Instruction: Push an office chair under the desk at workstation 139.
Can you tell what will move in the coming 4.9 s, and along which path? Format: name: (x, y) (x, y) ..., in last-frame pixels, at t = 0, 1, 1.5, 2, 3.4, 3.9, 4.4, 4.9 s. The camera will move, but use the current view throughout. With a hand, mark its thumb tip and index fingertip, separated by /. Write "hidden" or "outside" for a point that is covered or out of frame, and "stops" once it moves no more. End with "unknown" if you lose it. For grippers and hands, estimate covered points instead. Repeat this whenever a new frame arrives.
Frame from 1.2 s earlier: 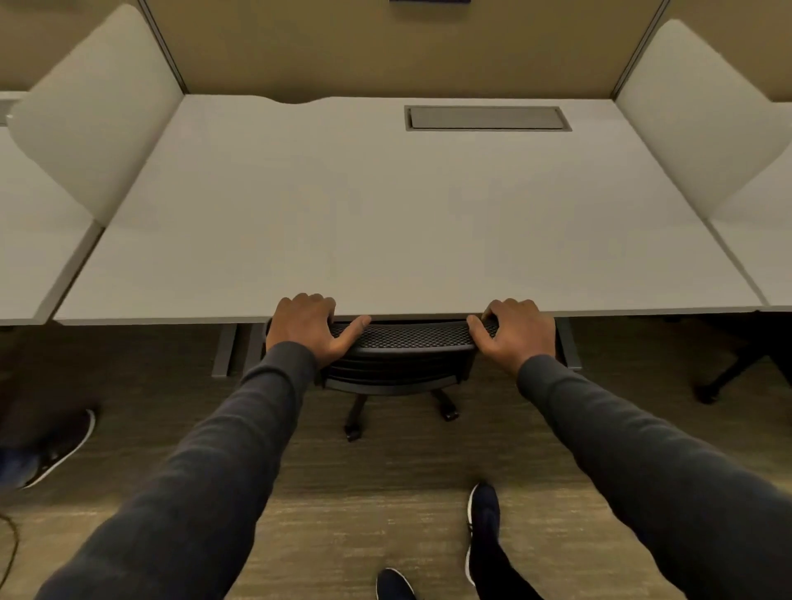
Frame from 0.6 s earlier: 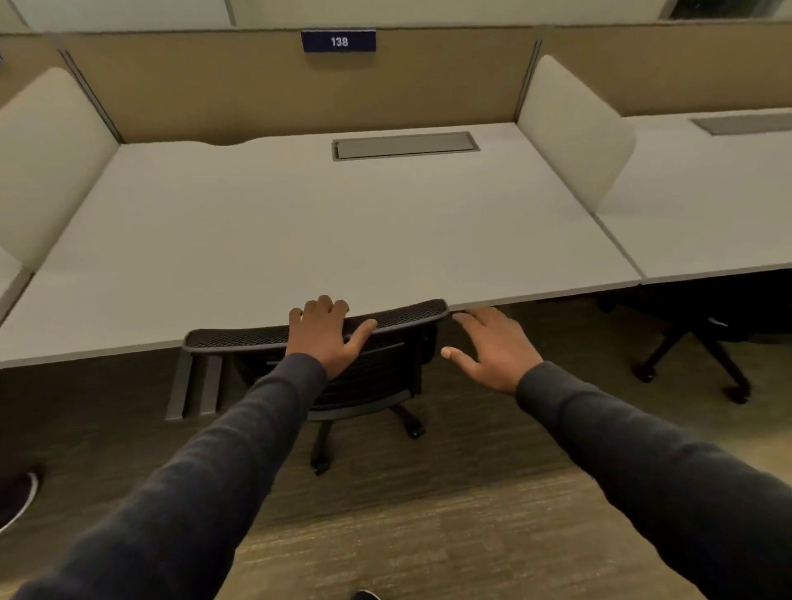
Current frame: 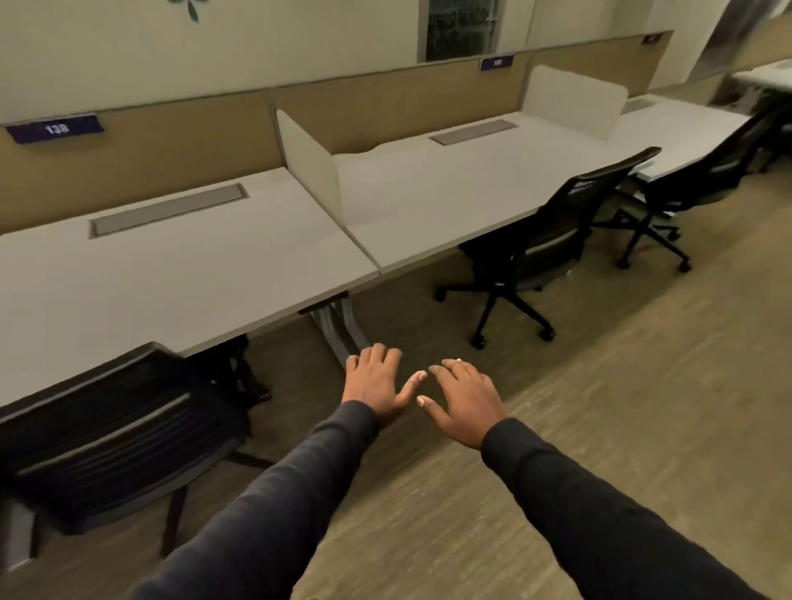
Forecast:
black mesh office chair: (544, 241) (544, 241) (544, 241) (559, 234) (579, 263) (549, 256) (535, 252) (773, 130)
left hand: (420, 372)/(398, 357) (701, 281)/(664, 280) (714, 231)/(681, 232) (655, 181)/(633, 165) (628, 221)/(617, 211) (582, 214)/(566, 206) (555, 209)/(545, 197) (625, 183)/(598, 166)
right hand: (419, 394)/(432, 363) (707, 288)/(716, 278) (728, 235)/(728, 226) (709, 185)/(708, 177) (673, 194)/(657, 187) (630, 189)/(619, 183) (607, 187)/(598, 181) (650, 178)/(639, 162)

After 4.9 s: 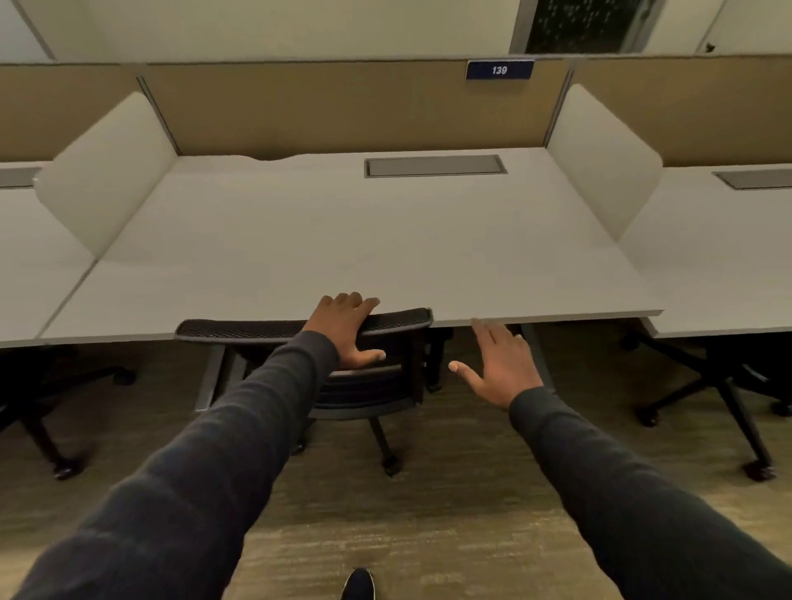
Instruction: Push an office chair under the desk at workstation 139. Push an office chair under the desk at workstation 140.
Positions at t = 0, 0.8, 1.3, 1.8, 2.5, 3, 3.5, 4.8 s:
black mesh office chair: (740, 371) (740, 371) (740, 371) outside outside outside outside outside
left hand: (384, 355)/(375, 302) outside outside outside outside outside outside outside
right hand: (451, 360)/(476, 318) outside outside outside outside outside outside outside

